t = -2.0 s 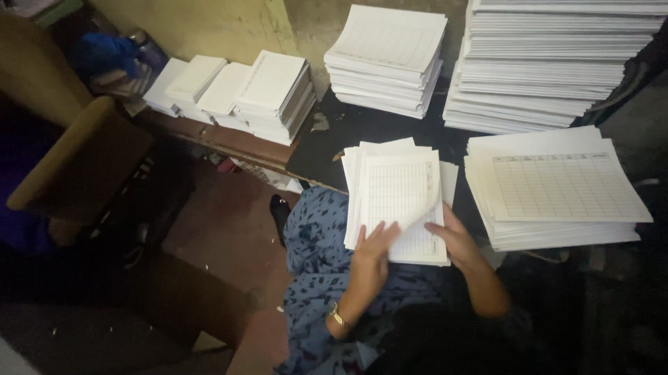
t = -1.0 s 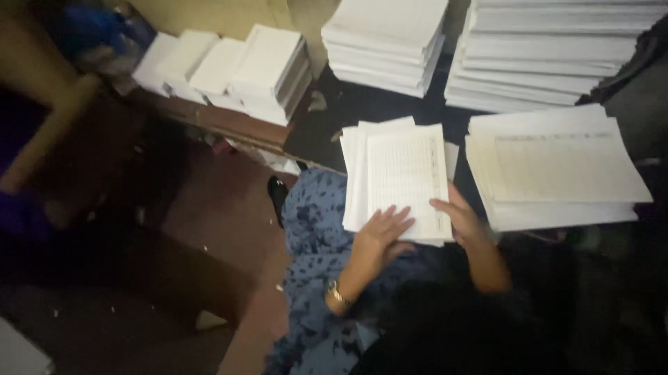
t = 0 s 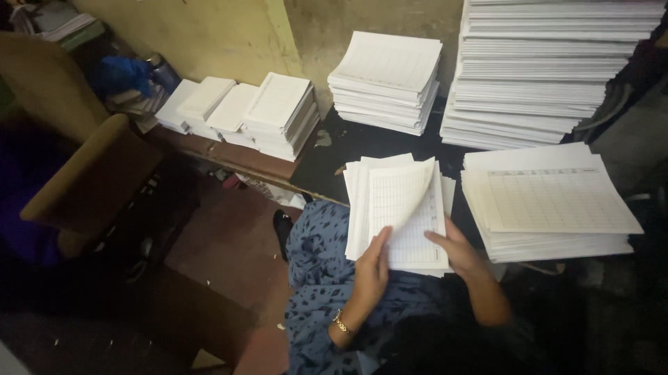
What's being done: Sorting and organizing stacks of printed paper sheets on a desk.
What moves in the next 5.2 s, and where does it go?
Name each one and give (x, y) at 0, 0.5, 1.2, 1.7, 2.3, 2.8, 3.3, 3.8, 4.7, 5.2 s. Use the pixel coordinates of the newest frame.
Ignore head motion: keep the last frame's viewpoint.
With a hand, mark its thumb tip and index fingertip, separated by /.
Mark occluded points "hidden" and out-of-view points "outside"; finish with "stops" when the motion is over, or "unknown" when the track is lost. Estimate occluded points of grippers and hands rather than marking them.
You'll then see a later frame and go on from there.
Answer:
bundle of printed table sheets: (407, 215) (462, 202) (403, 211) (402, 208) (432, 209) (417, 209) (405, 212) (403, 211) (399, 209) (395, 216)
left hand: (384, 249)/(387, 229) (402, 264)/(394, 238) (406, 259)/(408, 256) (405, 254)/(385, 245) (349, 253)/(351, 243) (364, 252)/(350, 225) (410, 267)/(410, 257) (402, 257)/(390, 257) (401, 278)/(358, 217) (414, 276)/(406, 240)
right hand: (427, 232)/(432, 211) (485, 224)/(491, 190) (441, 218)/(425, 208) (449, 213)/(421, 215) (455, 225)/(457, 203) (442, 227)/(444, 212) (446, 220)/(428, 211) (438, 226)/(426, 215) (426, 226)/(432, 200) (426, 225)/(430, 199)

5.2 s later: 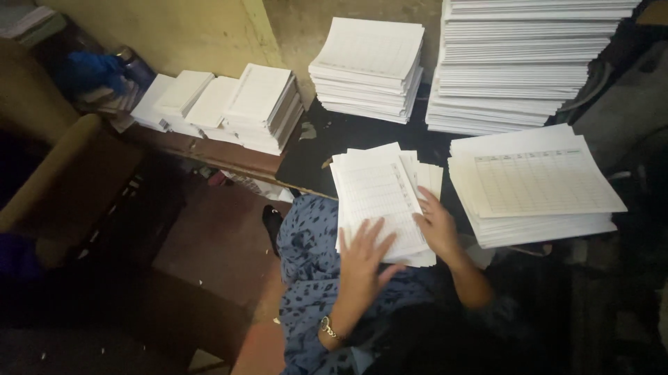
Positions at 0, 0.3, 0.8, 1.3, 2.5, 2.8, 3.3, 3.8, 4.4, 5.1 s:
bundle of printed table sheets: (543, 178) (543, 178) (461, 218) (396, 236) (393, 207) (389, 206) (388, 203) (422, 201) (395, 208) (392, 203)
left hand: (406, 268)/(396, 233) (393, 266)/(392, 240) (408, 252)/(409, 233) (359, 222)/(362, 222) (395, 248)/(390, 223) (398, 254)/(404, 249) (390, 247)/(381, 248) (338, 245)/(337, 224) (383, 248)/(381, 229) (397, 245)/(393, 245)
right hand: (415, 215)/(419, 189) (479, 212)/(493, 187) (445, 243)/(436, 226) (422, 240)/(431, 199) (421, 219)/(420, 203) (434, 205)/(413, 201) (444, 201)/(409, 203) (443, 220)/(453, 189) (417, 225)/(424, 200) (436, 203)/(406, 205)

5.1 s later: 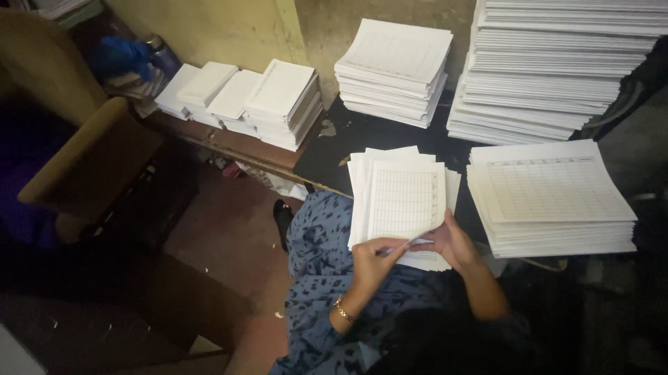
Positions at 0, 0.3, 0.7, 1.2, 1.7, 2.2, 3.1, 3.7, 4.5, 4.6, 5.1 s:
bundle of printed table sheets: (407, 204) (407, 208) (409, 210) (468, 199) (437, 196) (408, 206) (409, 209) (443, 205) (415, 208) stops
left hand: (409, 246)/(405, 245) (412, 250)/(401, 248) (395, 251)/(403, 233) (365, 236)/(377, 214) (398, 252)/(400, 251) (384, 245)/(369, 214) (410, 243)/(397, 240) (346, 235)/(346, 226) (423, 262)/(424, 243) (419, 257)/(420, 251) (406, 243)/(392, 243)
right hand: (451, 208)/(420, 208) (455, 207)/(426, 204) (431, 229)/(435, 205) (497, 223)/(506, 198) (461, 213)/(467, 192) (431, 226)/(434, 203) (448, 214)/(428, 204) (462, 229)/(473, 201) (431, 227)/(438, 203) (435, 224)/(435, 206) (459, 207)/(434, 200)

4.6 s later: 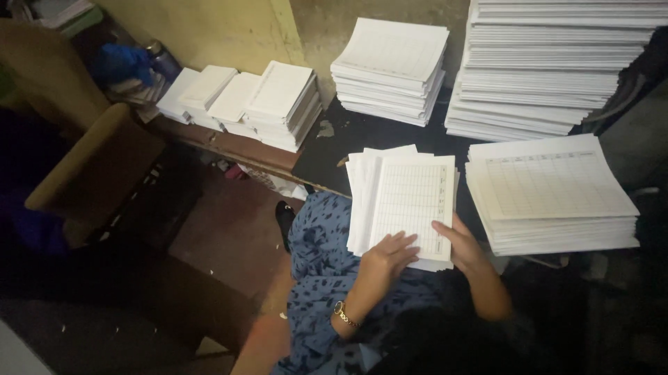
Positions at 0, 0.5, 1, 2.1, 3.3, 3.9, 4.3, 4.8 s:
bundle of printed table sheets: (413, 207) (417, 207) (466, 202) (407, 205) (410, 210) (411, 210) (470, 204) (446, 196)
left hand: (419, 258)/(420, 252) (405, 244)/(392, 244) (359, 243)/(367, 229) (413, 251)/(412, 251) (403, 250)/(400, 247) (400, 255)/(406, 228) (351, 239)/(352, 217) (406, 266)/(397, 245)
right hand: (435, 223)/(435, 205) (459, 206)/(434, 199) (489, 235)/(489, 208) (454, 207)/(422, 203) (453, 209)/(424, 207) (433, 237)/(436, 207) (498, 237)/(494, 218) (472, 219)/(475, 193)

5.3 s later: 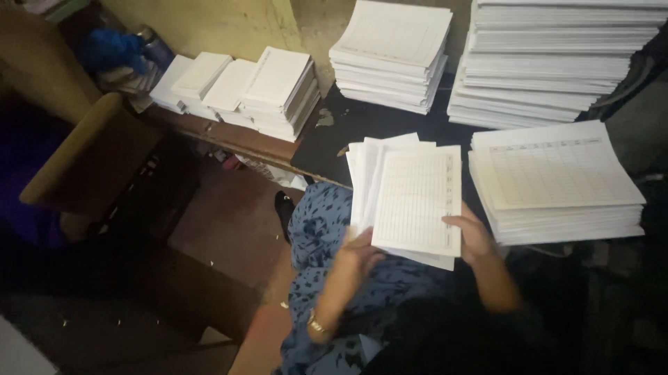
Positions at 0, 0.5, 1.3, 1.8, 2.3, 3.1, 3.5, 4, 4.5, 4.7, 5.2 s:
bundle of printed table sheets: (417, 201) (413, 203) (417, 202) (481, 188) (412, 202) (412, 201) (414, 201) (413, 201) (480, 193) (491, 189) (415, 203)
left hand: (389, 256)/(388, 247) (422, 253)/(425, 249) (393, 244)/(403, 216) (416, 262)/(399, 218) (423, 264)/(426, 240) (401, 242)/(404, 230) (393, 237)/(393, 237) (404, 239)/(397, 240) (357, 248)/(379, 212) (402, 254)/(399, 221) (422, 259)/(425, 240)
right hand: (442, 218)/(443, 191) (443, 214)/(441, 198) (436, 222)/(443, 195) (509, 218)/(513, 191) (436, 219)/(440, 195) (434, 219)/(437, 197) (434, 222)/(438, 199) (434, 223)/(437, 197) (511, 223)/(514, 209) (519, 221)/(524, 203) (439, 221)/(440, 201)

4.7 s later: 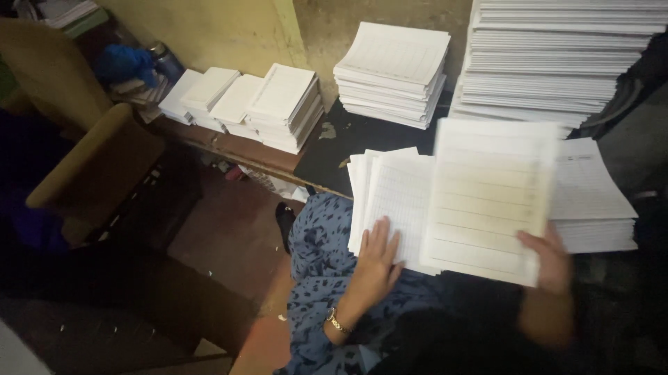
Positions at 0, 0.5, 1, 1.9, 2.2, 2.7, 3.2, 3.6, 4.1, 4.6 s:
bundle of printed table sheets: (490, 201) (415, 214) (413, 208) (442, 207) (476, 200) (417, 213) (417, 206) (416, 207) (450, 209) (427, 208)
left hand: (402, 263)/(399, 230) (421, 269)/(425, 249) (411, 256)/(412, 249) (354, 247)/(363, 257) (382, 266)/(400, 239) (423, 273)/(423, 248) (408, 254)/(408, 248) (410, 251)/(394, 246) (367, 238)/(377, 220) (373, 245)/(379, 221)
right hand: (517, 233)/(521, 216) (438, 233)/(439, 213) (461, 214)/(429, 207) (465, 232)/(474, 207) (497, 231)/(500, 207) (437, 233)/(437, 212) (462, 215)/(431, 204) (459, 214)/(435, 207) (469, 229)/(473, 210) (450, 226)/(448, 210)

